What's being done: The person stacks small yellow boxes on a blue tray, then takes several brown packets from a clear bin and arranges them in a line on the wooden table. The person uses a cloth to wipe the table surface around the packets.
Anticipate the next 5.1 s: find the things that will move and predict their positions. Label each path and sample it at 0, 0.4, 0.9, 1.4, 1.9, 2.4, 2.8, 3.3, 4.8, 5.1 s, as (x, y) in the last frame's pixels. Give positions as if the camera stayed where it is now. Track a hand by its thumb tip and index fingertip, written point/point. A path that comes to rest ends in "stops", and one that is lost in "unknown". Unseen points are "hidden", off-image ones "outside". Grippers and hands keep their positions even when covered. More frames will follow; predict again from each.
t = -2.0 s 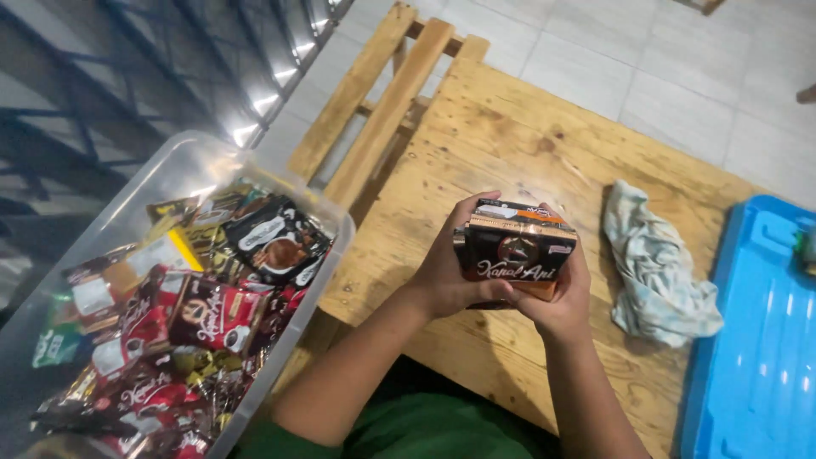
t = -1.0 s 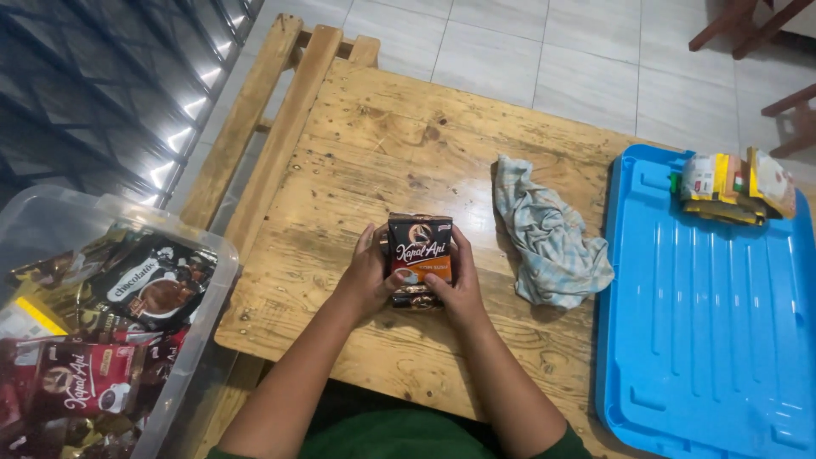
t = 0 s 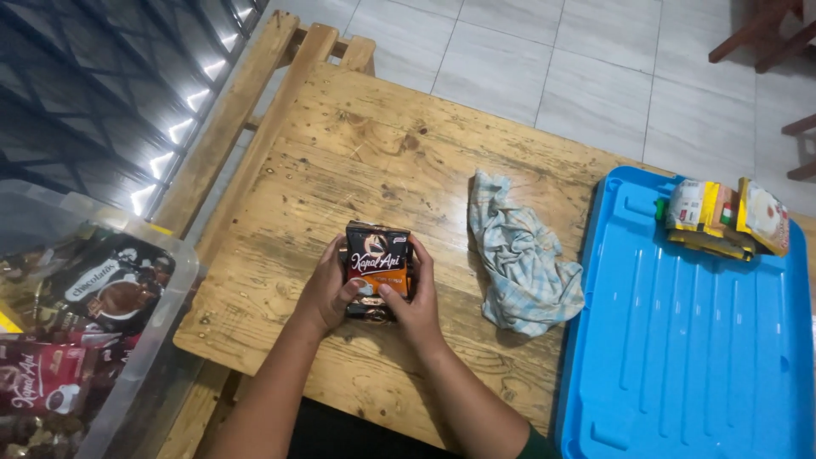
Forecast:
strip of brown and orange Kapal Api coffee packets: (376, 268) (375, 265) (374, 268) (374, 272) (381, 276) (385, 273) (385, 272) (391, 274) (401, 266) (414, 280)
left hand: (358, 290)/(348, 240) (369, 286)/(357, 234) (360, 281)/(358, 234) (355, 284)/(383, 252) (367, 295)/(374, 253) (371, 290)/(373, 251) (368, 286)/(372, 247) (366, 289)/(366, 250) (390, 294)/(377, 248) (404, 320)/(408, 280)
right hand: (380, 287)/(413, 235) (378, 283)/(409, 231) (379, 279)/(403, 232) (379, 287)/(404, 237) (382, 302)/(417, 244) (390, 297)/(426, 244) (389, 293)/(427, 242) (395, 298)/(435, 247) (392, 310)/(456, 278) (438, 307)/(423, 297)

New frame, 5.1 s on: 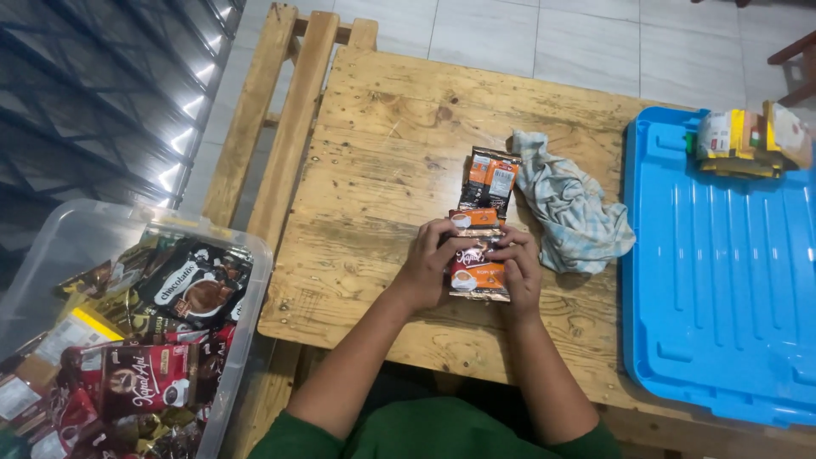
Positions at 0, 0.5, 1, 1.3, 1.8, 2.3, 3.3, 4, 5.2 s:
left hand: (472, 282)/(473, 243) (473, 263)/(452, 211) (481, 281)/(447, 207) (479, 288)/(466, 230) (472, 277)/(468, 229) (464, 251)/(467, 239) (472, 331)/(467, 278) (473, 281)/(466, 243) (480, 283)/(458, 214)
right hand: (510, 262)/(488, 256) (479, 250)/(507, 226) (482, 269)/(498, 245) (487, 278)/(547, 221) (464, 320)/(479, 268) (472, 301)/(495, 243) (503, 268)/(504, 273) (479, 277)/(500, 218) (480, 267)/(516, 256)

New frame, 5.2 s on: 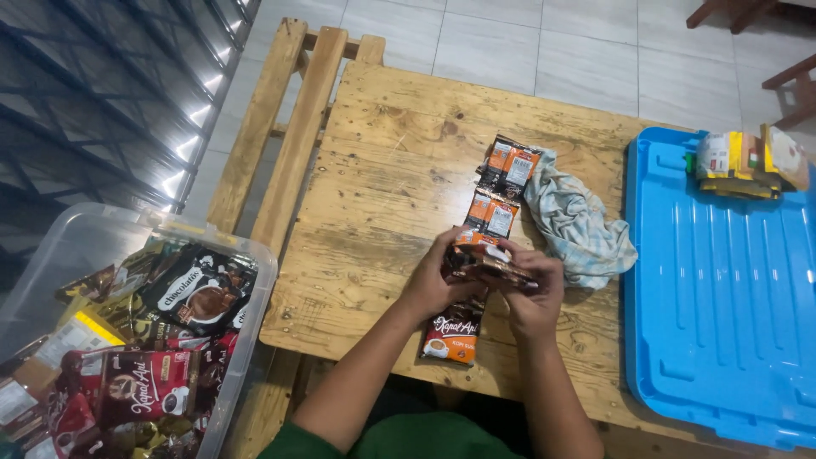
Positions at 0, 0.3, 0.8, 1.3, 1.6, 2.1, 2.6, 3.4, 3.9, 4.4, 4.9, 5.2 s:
strip of brown and orange Kapal Api coffee packets: (479, 255) (469, 259) (476, 259) (479, 261) (478, 264) (475, 247) (470, 254) (467, 258) (459, 263) (458, 272) (459, 274) (457, 279)
left hand: (485, 293)/(464, 225) (461, 260)/(468, 245) (479, 275)/(476, 240) (469, 279)/(485, 266) (479, 287)/(486, 265) (475, 274)/(479, 249) (463, 280)/(478, 272) (459, 255)/(469, 254) (396, 268)/(409, 266) (451, 253)/(465, 251) (442, 225)/(456, 236) (447, 242)/(448, 251)
right hand: (485, 277)/(521, 267) (499, 304)/(487, 313) (496, 282)/(516, 277) (548, 269)/(508, 262) (501, 251)/(481, 240) (478, 226)/(476, 205) (485, 250)/(470, 241) (469, 240)/(498, 212) (481, 222)/(485, 224) (472, 225)/(486, 224) (479, 242)/(480, 222) (510, 208)/(487, 205)

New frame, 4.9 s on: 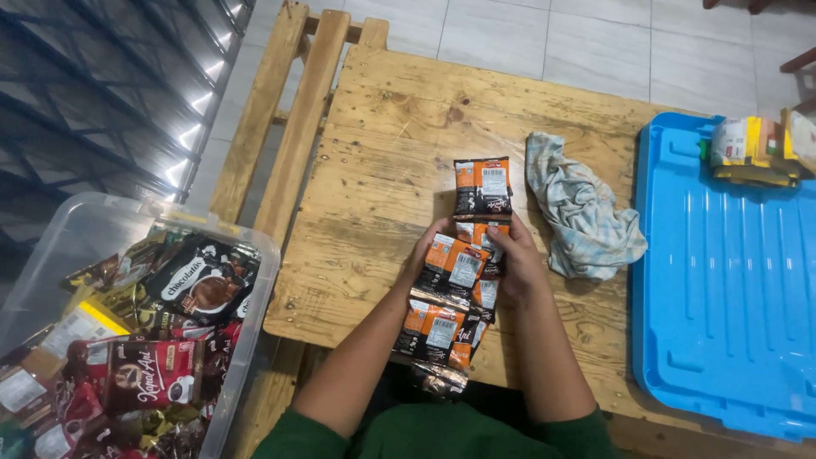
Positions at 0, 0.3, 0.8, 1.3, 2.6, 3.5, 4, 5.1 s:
strip of brown and orange Kapal Api coffee packets: (465, 265) (463, 270) (470, 253) (466, 255) (469, 229) stops
left hand: (449, 216)/(463, 226) (453, 232)/(454, 241) (457, 238)/(464, 247) (451, 231)/(464, 232) (459, 250)/(465, 254) (453, 245)/(462, 258) (454, 242)/(458, 252) (451, 236)/(468, 243)
right hand: (486, 233)/(488, 212) (519, 198)/(494, 195) (522, 192)/(523, 169) (478, 215)/(461, 202) (477, 203)/(483, 171) (464, 219)/(472, 186) (452, 226)/(460, 196) (460, 212)/(463, 178)

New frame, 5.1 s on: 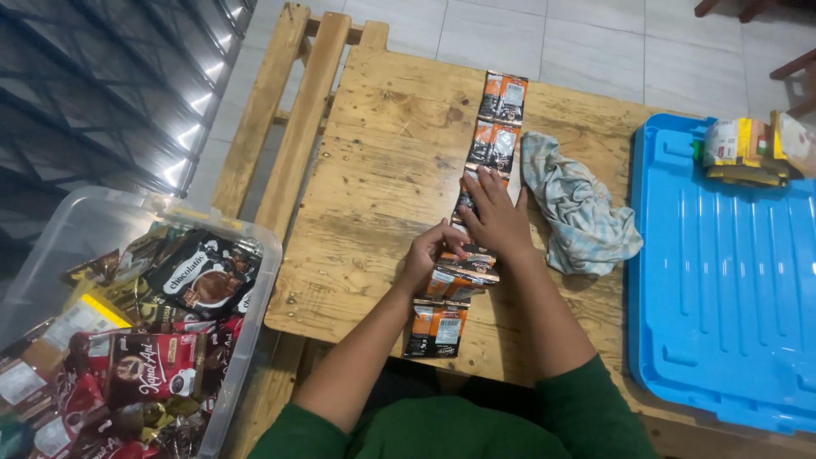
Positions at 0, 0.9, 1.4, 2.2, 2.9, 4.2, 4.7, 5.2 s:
left hand: (453, 230)/(470, 237) (479, 264)/(473, 250) (467, 265)/(468, 240) (468, 292)/(477, 269) (477, 279)/(481, 272) (472, 263)/(489, 244) (470, 257)/(483, 242) (455, 248)/(476, 251)
right hand: (461, 208)/(463, 175) (467, 215)/(477, 182) (468, 216)/(472, 185) (459, 216)/(473, 182) (473, 207)/(478, 176) (480, 200)/(494, 170) (483, 228)/(482, 199) (482, 209)/(488, 184)

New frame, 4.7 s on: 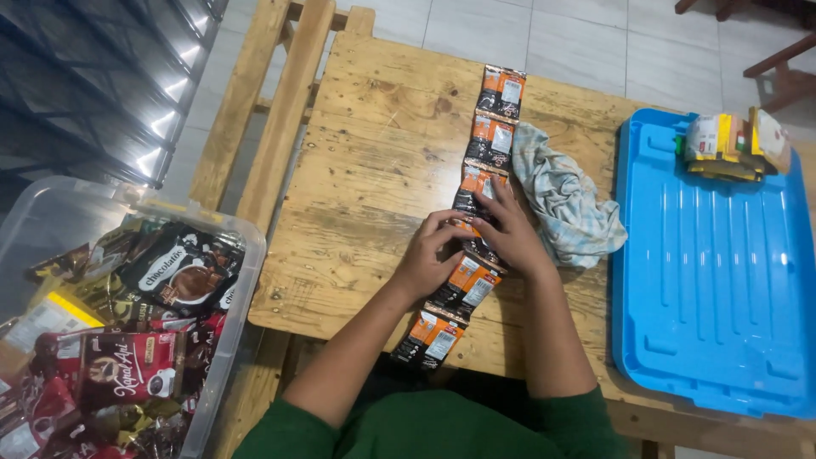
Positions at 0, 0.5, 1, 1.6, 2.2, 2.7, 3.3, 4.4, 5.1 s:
strip of brown and orange Kapal Api coffee packets: (474, 217) (471, 216) (472, 211) (476, 202) (483, 191) (482, 183) (489, 171) (490, 173) (489, 180)
left hand: (462, 252)/(475, 236) (446, 242)/(468, 245) (462, 248)/(463, 234) (472, 259)/(469, 233) (473, 255)/(478, 211) (463, 257)/(470, 215) (477, 257)/(474, 217) (476, 282)/(475, 240) (475, 293)/(476, 251)
right hand: (474, 223)/(473, 193) (473, 203)/(479, 178) (460, 199)/(470, 172) (470, 207)/(473, 176) (472, 241)/(477, 207) (468, 231)/(477, 199) (475, 211)/(486, 180) (477, 248)/(484, 215) (476, 260)/(484, 228)

